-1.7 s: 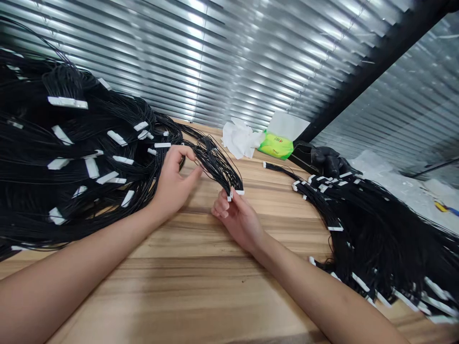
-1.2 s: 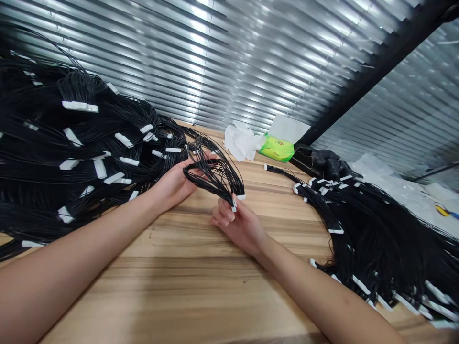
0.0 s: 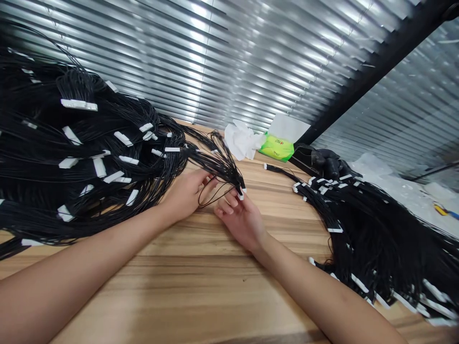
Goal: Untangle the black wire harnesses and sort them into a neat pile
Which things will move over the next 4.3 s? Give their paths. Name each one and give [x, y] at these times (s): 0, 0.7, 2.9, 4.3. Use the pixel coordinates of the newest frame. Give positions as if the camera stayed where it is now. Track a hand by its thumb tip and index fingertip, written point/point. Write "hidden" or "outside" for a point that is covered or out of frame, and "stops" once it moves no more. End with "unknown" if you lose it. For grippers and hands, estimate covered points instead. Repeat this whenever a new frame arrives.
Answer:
black wire harness with white connectors: [217, 170] [201, 189] [209, 179] [213, 194]
left hand: [217, 183]/[218, 181] [215, 189]/[212, 184] [217, 174]/[214, 174] [220, 184]/[223, 185]
right hand: [235, 185]/[234, 198] [222, 195]/[220, 218] [229, 193]/[222, 208] [215, 199]/[212, 214]

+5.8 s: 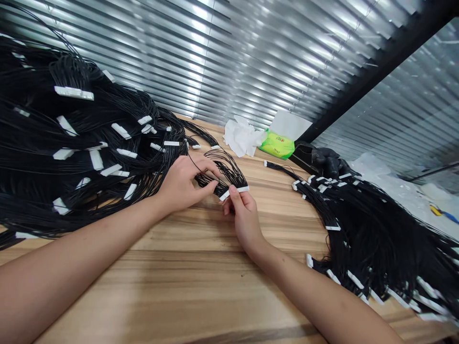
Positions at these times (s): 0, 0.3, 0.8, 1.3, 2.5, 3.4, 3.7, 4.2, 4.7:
black wire harness with white connectors: [222, 172] [226, 173] [224, 173] [220, 174] [216, 177] [212, 178] [211, 178] [216, 177] [220, 177]
left hand: [216, 180]/[218, 177] [221, 184]/[222, 183] [221, 188]/[218, 188] [216, 180]/[184, 178] [191, 140]/[185, 151] [195, 161]/[192, 137] [197, 161]/[187, 152] [198, 163]/[196, 149] [204, 163]/[197, 154]
right hand: [231, 183]/[226, 197] [234, 181]/[229, 197] [232, 185]/[228, 199] [241, 182]/[235, 195] [236, 185]/[234, 200] [226, 188]/[222, 205] [223, 189]/[220, 207] [231, 186]/[226, 203] [237, 184]/[233, 199]

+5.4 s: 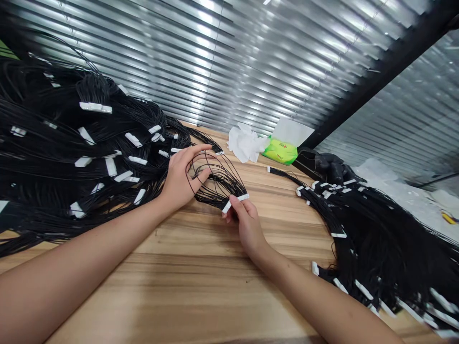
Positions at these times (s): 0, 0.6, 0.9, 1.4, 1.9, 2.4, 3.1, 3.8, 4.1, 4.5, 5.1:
black wire harness with white connectors: [217, 182] [219, 181] [221, 180] [225, 180] [228, 179] [229, 179] [229, 180] [227, 177] stops
left hand: [211, 169]/[211, 148] [213, 174]/[202, 135] [214, 189]/[218, 157] [223, 184]/[214, 180] [225, 193]/[223, 193] [225, 191]/[223, 189] [220, 182]/[223, 177] [223, 187]/[220, 185] [223, 187]/[218, 187] [223, 187]/[226, 182] [222, 184]/[222, 174]

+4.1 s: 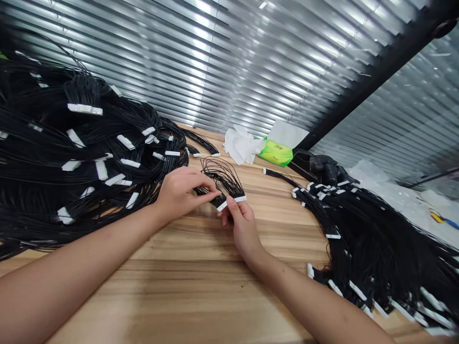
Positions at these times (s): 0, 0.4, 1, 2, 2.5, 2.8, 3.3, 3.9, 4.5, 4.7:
left hand: [219, 190]/[214, 190] [219, 190]/[221, 185] [217, 187]/[217, 177] [219, 188]/[226, 177] [216, 193]/[229, 184] [217, 193]/[228, 184] [216, 191]/[225, 189] [212, 184]/[217, 176] [217, 193]/[220, 192] [215, 193]/[220, 192]

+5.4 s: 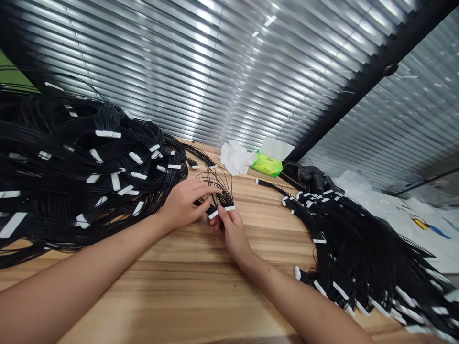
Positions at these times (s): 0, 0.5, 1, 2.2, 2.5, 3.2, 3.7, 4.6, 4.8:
left hand: [210, 196]/[220, 192] [209, 195]/[216, 190] [210, 201]/[208, 194] [213, 202]/[210, 201] [212, 199]/[211, 198] [197, 176]/[195, 175] [210, 198]/[198, 197] [213, 194]/[209, 195] [214, 195]/[210, 195]
right hand: [218, 204]/[215, 219] [218, 203]/[212, 217] [223, 202]/[218, 217] [228, 201]/[224, 215] [224, 202]/[219, 215] [224, 202]/[220, 217] [227, 201]/[223, 215] [221, 203]/[215, 215] [220, 203]/[215, 216]

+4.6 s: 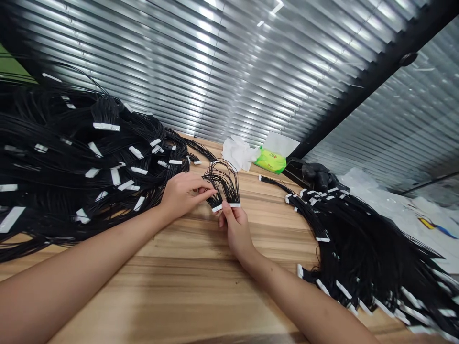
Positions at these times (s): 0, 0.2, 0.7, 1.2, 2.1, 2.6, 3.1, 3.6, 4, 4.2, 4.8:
left hand: [215, 190]/[211, 191] [217, 191]/[212, 191] [217, 192]/[211, 193] [217, 193]/[214, 193] [216, 199]/[217, 199] [216, 203]/[214, 203] [218, 201]/[215, 199] [216, 197]/[214, 195] [214, 202]/[215, 199] [216, 201]/[216, 199] [215, 198]/[216, 196]

